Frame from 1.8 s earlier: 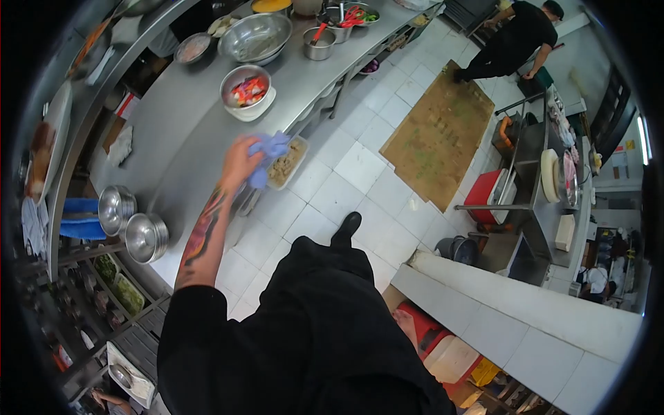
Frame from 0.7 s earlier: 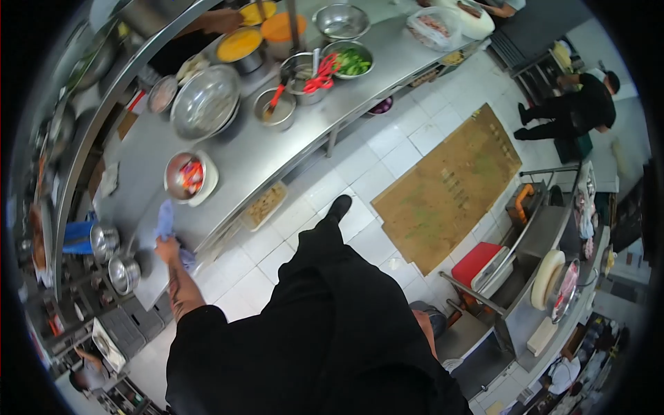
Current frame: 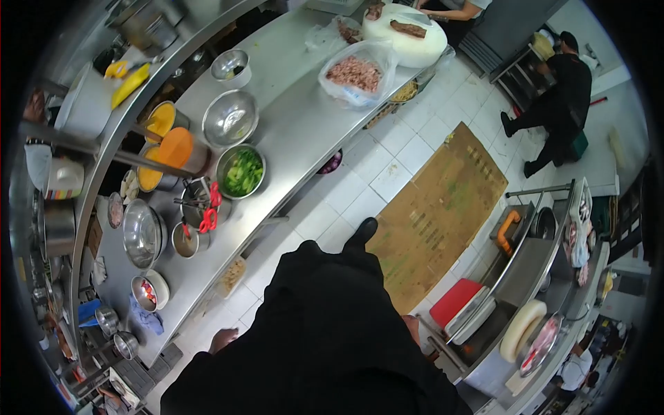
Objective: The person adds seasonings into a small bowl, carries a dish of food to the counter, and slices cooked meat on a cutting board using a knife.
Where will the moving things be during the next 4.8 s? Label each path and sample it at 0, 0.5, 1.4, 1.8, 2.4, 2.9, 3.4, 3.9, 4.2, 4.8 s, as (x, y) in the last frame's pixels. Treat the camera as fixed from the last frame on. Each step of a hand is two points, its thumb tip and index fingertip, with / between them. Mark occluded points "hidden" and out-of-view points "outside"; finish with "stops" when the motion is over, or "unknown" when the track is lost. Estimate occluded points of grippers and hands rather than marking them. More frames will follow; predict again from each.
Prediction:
wide kitchen knife with dark handle: (413, 18) (413, 18) (413, 18) (432, 21) (449, 31) (440, 27) (443, 27) (434, 25) (437, 21) (433, 20)
brown chunk of cooked meat: (408, 29) (408, 29) (411, 29) (414, 32) (416, 31) (411, 26) (417, 28) (423, 30) (420, 31) (418, 34)
left hand: (234, 326)/(234, 328) (352, 169)/(351, 168) (416, 37)/(417, 25) (422, 40)/(414, 24) (420, 40)/(414, 23) (417, 27)/(406, 23) (419, 34)/(408, 19) (429, 33)/(426, 26) (427, 35)/(425, 28) (424, 37)/(424, 31)
right hand: (400, 314)/(399, 313) (464, 169)/(462, 173) (446, 14)/(445, 11) (449, 20)/(446, 19) (465, 32)/(459, 29) (458, 25)/(448, 23) (460, 25)/(449, 23) (451, 21)/(448, 19) (454, 16)/(452, 13) (448, 15)/(448, 12)

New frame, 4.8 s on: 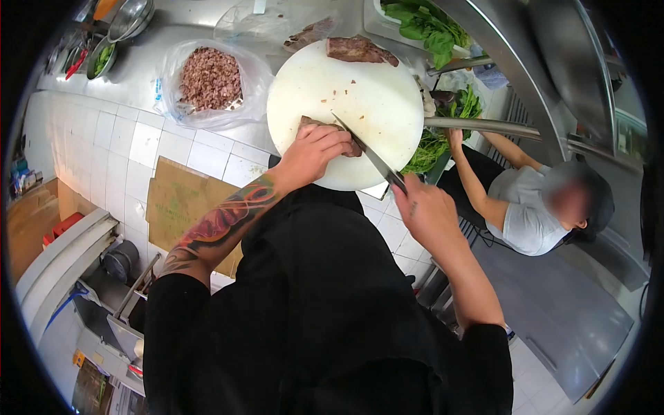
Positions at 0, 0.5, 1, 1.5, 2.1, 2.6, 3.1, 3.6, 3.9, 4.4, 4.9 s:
wide kitchen knife with dark handle: (376, 159) (377, 162) (383, 170) (369, 157) (371, 161) (347, 135) (352, 144) (349, 141) (348, 137) (350, 147) (344, 139)
brown chunk of cooked meat: (330, 137) (331, 137) (330, 137) (329, 135) (325, 134) (324, 134) (322, 134) (321, 133) (319, 132) (318, 133) (313, 132)
left hand: (330, 150)/(347, 147) (330, 147)/(347, 145) (331, 148)/(347, 143) (334, 149)/(343, 144) (328, 144)/(338, 139) (325, 145)/(335, 138) (319, 142)/(329, 136) (319, 142)/(328, 136) (316, 140)/(327, 135) (313, 138)/(324, 134) (302, 137)/(318, 132)
right hand: (397, 189)/(411, 188) (399, 192)/(413, 194) (395, 188)/(410, 191) (390, 186)/(406, 189) (391, 187)/(407, 192) (368, 167)/(384, 170) (373, 171)/(390, 175) (370, 170)/(388, 176) (366, 163)/(383, 167) (374, 177)/(389, 181) (364, 167)/(378, 165)

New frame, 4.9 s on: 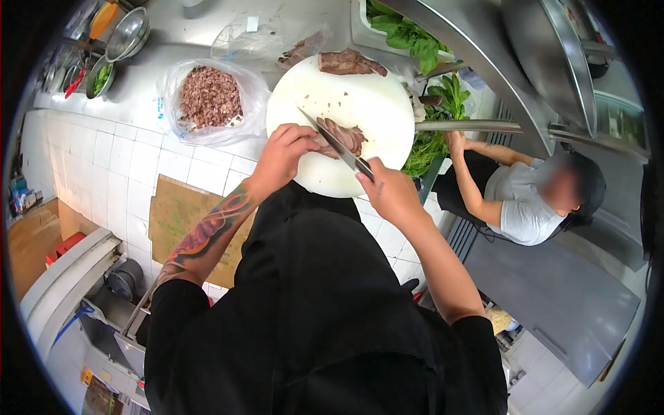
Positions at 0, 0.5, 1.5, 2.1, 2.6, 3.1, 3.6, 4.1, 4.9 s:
wide kitchen knife with dark handle: (340, 148) (370, 182) (340, 151) (354, 167) (327, 143) (354, 170) (325, 140) (336, 155) (344, 164)
brown chunk of cooked meat: (311, 143) (322, 151) (314, 147) (310, 143) (306, 140) (309, 142) (305, 140) stops
right hand: (361, 174)/(373, 170) (390, 205)/(404, 207) (366, 178)/(382, 182) (374, 186)/(391, 190) (346, 165)/(362, 168) (375, 190)/(391, 192) (342, 165)/(358, 165) (359, 178)/(377, 180) (367, 185)/(382, 186)

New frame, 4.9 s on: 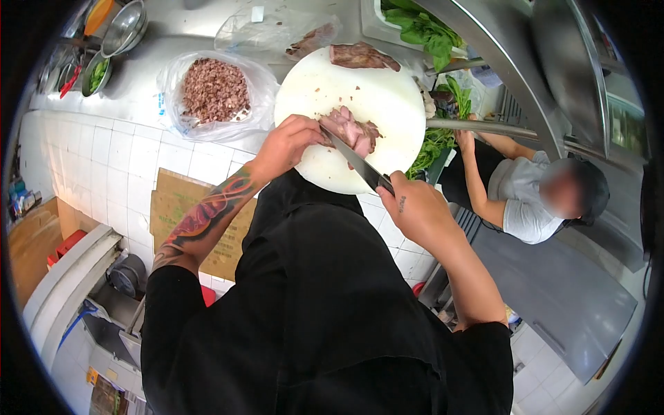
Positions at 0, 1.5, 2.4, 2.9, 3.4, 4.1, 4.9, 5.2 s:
wide kitchen knife with dark handle: (361, 165) (355, 171) (343, 147) (379, 128) (394, 125) stops
left hand: (309, 140)/(319, 137) (308, 142)/(316, 140) (306, 145)/(311, 143) (310, 145)/(314, 141) (315, 142)/(326, 133) (317, 140)/(330, 120) (307, 142)/(312, 127) (312, 126)/(322, 111)
right hand: (383, 186)/(398, 187) (374, 192)/(390, 194) (360, 178)/(371, 181) (389, 169)/(399, 153) (362, 146)/(371, 132) (344, 154)/(349, 143) (343, 141)/(353, 137) (341, 137)/(353, 131)

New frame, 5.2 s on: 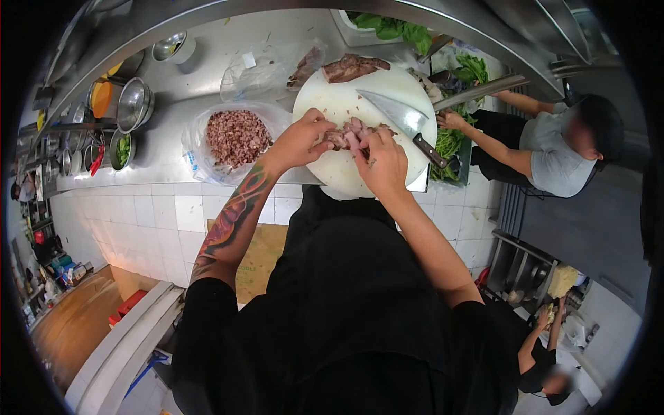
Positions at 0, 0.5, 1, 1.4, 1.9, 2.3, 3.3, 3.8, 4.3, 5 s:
brown chunk of cooked meat: (333, 139) (337, 155) (350, 153) (332, 145) (322, 102) stops
pink slice of meat: hidden hidden hidden hidden hidden hidden (358, 155) (363, 165) (325, 132) (312, 121)
pile of meat slices: (361, 135) (360, 137) (373, 142) (373, 142) (373, 142) (375, 144) (366, 140) (380, 143) stops
left hand: (329, 143)/(333, 128) (331, 162)/(334, 147) (341, 163)/(351, 135) (335, 151)/(339, 134) (327, 100)/(323, 86) (352, 149)/(360, 128) (348, 163)/(347, 157) (356, 168)/(361, 152) (322, 140)/(320, 122) (344, 154)/(346, 140)
right hand: (357, 145)/(365, 136) (365, 147)/(369, 143) (396, 172)/(398, 168) (419, 184)/(421, 179) (440, 161)/(443, 153) (394, 164)/(402, 153) (378, 150)/(378, 139) (379, 172)/(375, 160) (391, 175)/(390, 161) (380, 167)/(386, 162)

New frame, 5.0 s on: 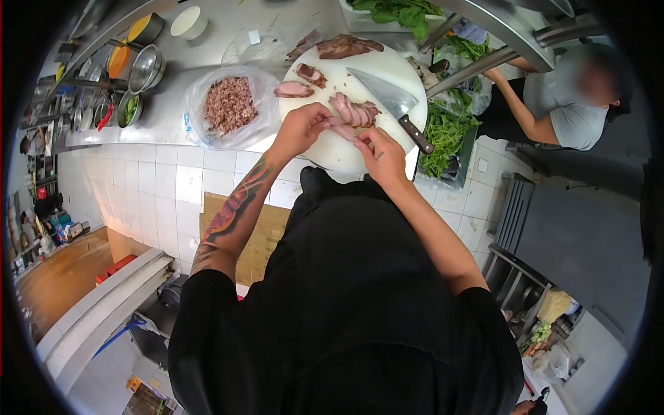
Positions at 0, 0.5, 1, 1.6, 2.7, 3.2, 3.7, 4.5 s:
wide kitchen knife with dark handle: (390, 99) (390, 99) (390, 99) (390, 99) (390, 99) (405, 130) (398, 133) (384, 131)
pink slice of meat: (343, 130) (339, 131) (335, 109) (309, 121) (290, 115) stops
pile of meat slices: (356, 111) (356, 111) (356, 111) (356, 111) (363, 118) (364, 122) (367, 130) (363, 129)
left hand: (325, 126)/(328, 113) (331, 134)/(341, 117) (325, 105)/(343, 89) (306, 117)/(307, 111) (347, 116)/(366, 102) (353, 121)/(375, 104) (355, 135)/(372, 128) (357, 134)/(369, 129)
right hand: (358, 141)/(364, 137) (351, 136)/(357, 136) (402, 135)/(405, 129) (413, 131)/(415, 126) (407, 138)/(416, 120) (424, 148)/(425, 140) (419, 155)/(429, 153) (406, 157)/(421, 159)

